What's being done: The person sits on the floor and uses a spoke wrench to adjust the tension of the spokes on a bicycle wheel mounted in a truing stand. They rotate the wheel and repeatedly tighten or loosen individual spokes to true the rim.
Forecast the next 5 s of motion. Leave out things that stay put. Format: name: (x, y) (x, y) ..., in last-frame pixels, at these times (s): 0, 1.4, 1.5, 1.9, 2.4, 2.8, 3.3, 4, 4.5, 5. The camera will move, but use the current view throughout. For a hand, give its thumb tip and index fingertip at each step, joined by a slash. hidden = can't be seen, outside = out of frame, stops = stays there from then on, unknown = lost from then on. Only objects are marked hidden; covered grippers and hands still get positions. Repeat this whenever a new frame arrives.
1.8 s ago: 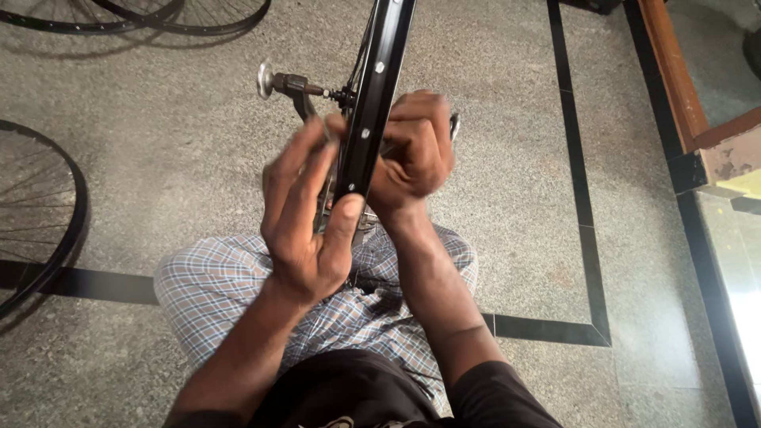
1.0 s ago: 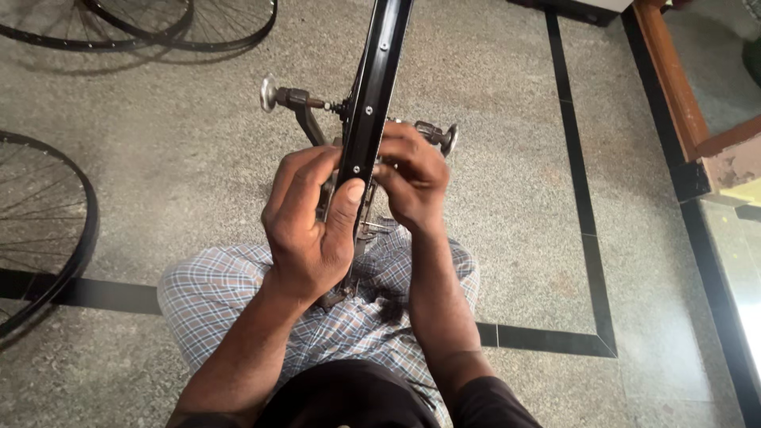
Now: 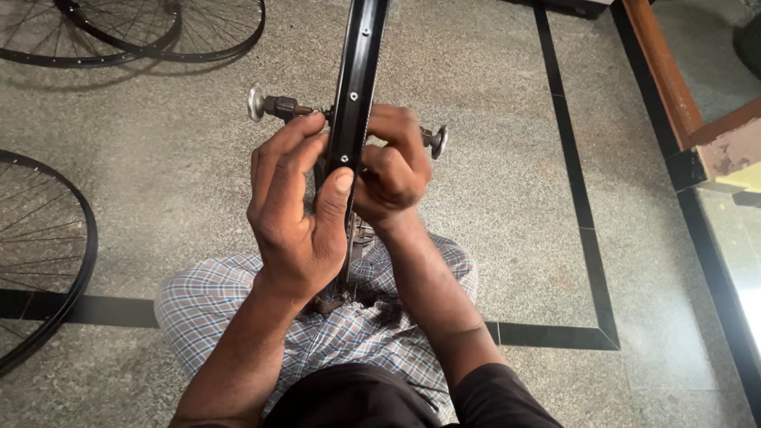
small silver spoke wrench: hidden (381, 98) (383, 96) (363, 176) (367, 182) (370, 187) (367, 152) hidden hidden hidden
left hand: (346, 171)/(330, 137) (344, 193)/(344, 173) (345, 191)/(343, 170) (341, 188)/(331, 158) (311, 199)/(311, 153) (317, 195)/(313, 151) (329, 184)/(325, 147) (320, 185)/(316, 140) (335, 184)/(323, 145) (334, 189)/(321, 148)
right hand: (335, 155)/(358, 154) (337, 83)/(371, 96) (359, 95)/(374, 96) (360, 184)/(357, 163) (351, 198)/(344, 148) (327, 168)/(362, 172) (357, 174)/(360, 157) (362, 176)/(348, 151) (353, 181)/(345, 167) (354, 155)/(346, 135)

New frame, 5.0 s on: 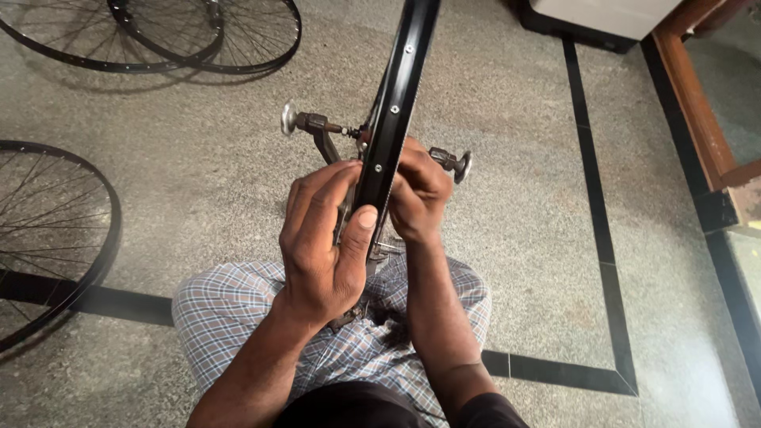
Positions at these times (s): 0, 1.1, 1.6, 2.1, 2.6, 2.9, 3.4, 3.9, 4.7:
left hand: (371, 206)/(361, 166) (371, 220)/(350, 175) (383, 189)/(369, 136) (412, 124)/(411, 133) (304, 250)/(311, 264) (309, 263)/(312, 276) (333, 276)/(331, 269) (338, 285)/(342, 260) (343, 284)/(343, 260)
right hand: (386, 174)/(381, 154) (402, 174)/(375, 158) (413, 201)/(397, 185) (415, 238)/(412, 232) (389, 222)/(393, 213) (388, 216)/(389, 214) (394, 212)/(394, 209) stops

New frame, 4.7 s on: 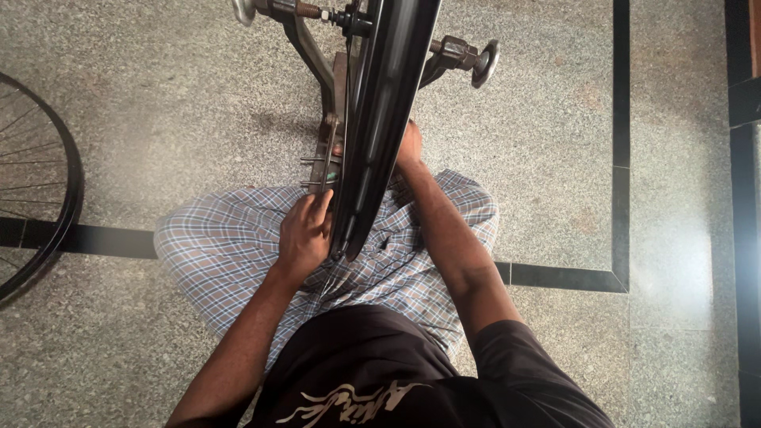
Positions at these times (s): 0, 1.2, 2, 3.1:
left hand: (330, 216)/(328, 190) (335, 215)/(329, 189) (325, 254)/(322, 239) (340, 229)/(344, 214)

